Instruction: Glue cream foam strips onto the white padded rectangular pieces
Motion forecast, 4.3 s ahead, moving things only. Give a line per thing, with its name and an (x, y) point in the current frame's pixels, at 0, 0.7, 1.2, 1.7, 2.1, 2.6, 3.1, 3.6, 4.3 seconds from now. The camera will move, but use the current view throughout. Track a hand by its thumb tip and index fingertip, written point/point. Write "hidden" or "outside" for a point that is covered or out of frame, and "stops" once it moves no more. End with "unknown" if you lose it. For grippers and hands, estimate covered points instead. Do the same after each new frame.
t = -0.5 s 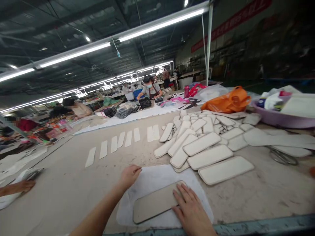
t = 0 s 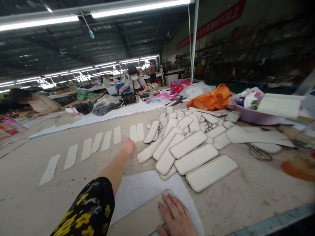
cream foam strip: (133, 133) (129, 143) (128, 216) (140, 228) (143, 219) (146, 216) stops
left hand: (133, 145)/(133, 147) (122, 150)/(122, 151) outside/(86, 223) outside outside (111, 235)/outside outside outside outside
right hand: (160, 226)/(158, 205) (163, 227)/(159, 204) (179, 207)/(171, 198) (176, 204)/(175, 195) (173, 199)/(174, 199) (173, 199)/(174, 199) (172, 201)/(174, 197) (172, 200)/(173, 194) (171, 200)/(173, 194)

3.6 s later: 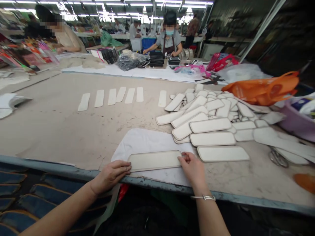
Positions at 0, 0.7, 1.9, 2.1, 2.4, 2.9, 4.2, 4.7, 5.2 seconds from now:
padded rectangular piece with dark edge: (155, 161) (155, 161) (155, 161) (155, 161) (155, 161) (155, 161) (155, 161) (179, 144) (200, 128)
cream foam strip: (155, 161) (155, 160) (155, 160) (156, 160) (155, 157) (155, 157) (155, 157) (174, 140) (191, 125)
right hand: (181, 157)/(182, 154) (181, 156)/(182, 154) (180, 157)/(181, 155) (181, 156)/(186, 151) (162, 166)/(169, 149) (168, 166)/(175, 150) (173, 165)/(182, 150) unknown

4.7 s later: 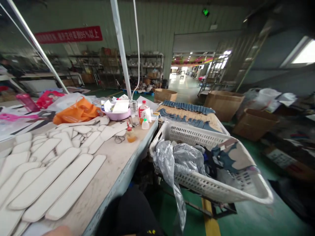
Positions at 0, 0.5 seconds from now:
padded rectangular piece with dark edge: outside (18, 205)
cream foam strip: outside (20, 204)

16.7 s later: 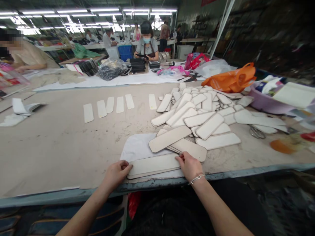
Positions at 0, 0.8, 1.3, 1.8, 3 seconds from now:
left hand: (131, 165)/(128, 169) (129, 168)/(126, 173) (130, 168)/(127, 172) (131, 167)/(127, 172) (126, 176)/(131, 174)

